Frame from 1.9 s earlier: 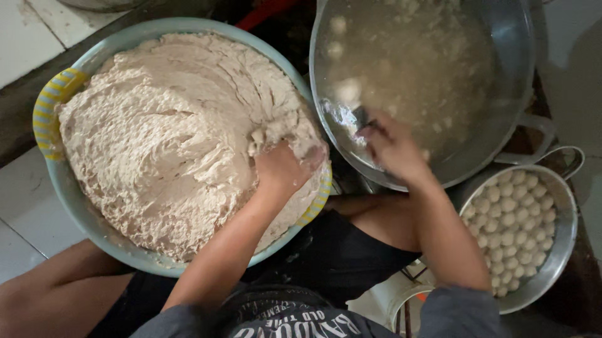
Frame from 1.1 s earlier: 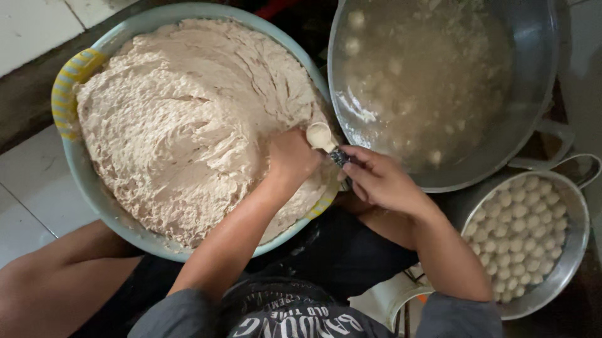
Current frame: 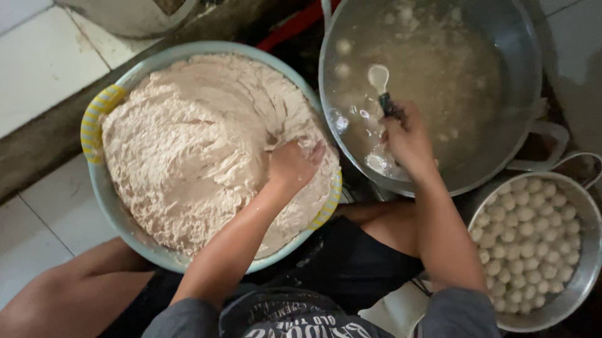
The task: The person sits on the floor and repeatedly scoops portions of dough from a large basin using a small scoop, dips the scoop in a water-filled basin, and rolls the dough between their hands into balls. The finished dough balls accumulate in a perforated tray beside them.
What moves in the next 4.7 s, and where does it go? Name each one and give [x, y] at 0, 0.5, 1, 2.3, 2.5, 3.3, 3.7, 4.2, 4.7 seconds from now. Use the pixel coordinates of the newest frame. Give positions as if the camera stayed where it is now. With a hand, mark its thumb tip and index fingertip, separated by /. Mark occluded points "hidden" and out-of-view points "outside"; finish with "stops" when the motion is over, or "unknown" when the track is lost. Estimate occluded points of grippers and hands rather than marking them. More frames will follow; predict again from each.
small white scoop with black handle: [384, 94] [329, 156] [377, 94] [361, 132] [333, 162] [422, 91] [431, 106] [345, 173] [392, 131]
left hand: [327, 142]/[307, 143] [327, 149]/[316, 146] [328, 149]/[304, 151] [327, 155]/[316, 152] [326, 160]/[319, 157] [338, 159]/[321, 155] [319, 141]/[295, 151] [332, 169]/[322, 158] [333, 166]/[309, 158]
right hand: [385, 117]/[385, 106] [348, 171]/[339, 155] [381, 104]/[381, 87] [376, 152]/[369, 140] [347, 181]/[342, 160] [420, 103]/[427, 84] [428, 126]/[435, 114] [358, 192]/[352, 172] [397, 152]/[400, 130]

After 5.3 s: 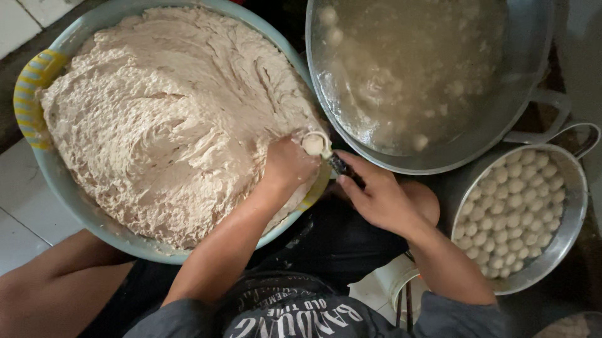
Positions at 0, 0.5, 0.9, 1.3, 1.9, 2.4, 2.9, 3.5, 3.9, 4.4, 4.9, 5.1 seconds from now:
small white scoop with black handle: [330, 158] [406, 119] [349, 156] [339, 163] [425, 108] [348, 162] [373, 150] [341, 169] [348, 161] [358, 152] [334, 156] [362, 111]
left hand: [317, 151]/[311, 140] [322, 155]/[293, 141] [321, 152]/[308, 140] [314, 155]/[294, 148] [313, 156]/[280, 154] [324, 157]/[314, 144] [322, 158]/[294, 149] [324, 162]/[315, 152] [319, 159]/[304, 147] [320, 158]/[300, 146] [310, 161]/[303, 153] [311, 167]/[296, 136]
right hand: [342, 177]/[338, 150] [410, 143]/[413, 119] [365, 182]/[361, 158] [357, 177]/[344, 164] [419, 120]/[433, 113] [363, 180]/[356, 162] [382, 171]/[377, 152] [356, 190]/[351, 168] [363, 179]/[356, 159] [369, 172]/[367, 152] [349, 172]/[341, 153] [362, 131]/[362, 107]

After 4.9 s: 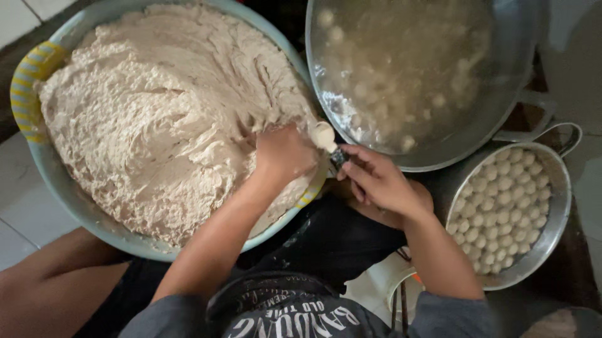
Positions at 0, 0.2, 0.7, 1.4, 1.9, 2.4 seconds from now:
small white scoop with black handle: [333, 150] [359, 106] [383, 94] [334, 151] [366, 118] [325, 164]
left hand: [308, 157]/[301, 149] [310, 162]/[295, 132] [320, 141]/[302, 140] [316, 154]/[301, 151] [319, 145]/[304, 137] [312, 156]/[307, 152]
right hand: [347, 165]/[339, 147] [360, 126]/[360, 103] [384, 110]/[394, 96] [353, 165]/[346, 151] [374, 140]/[372, 128] [339, 183]/[329, 163]

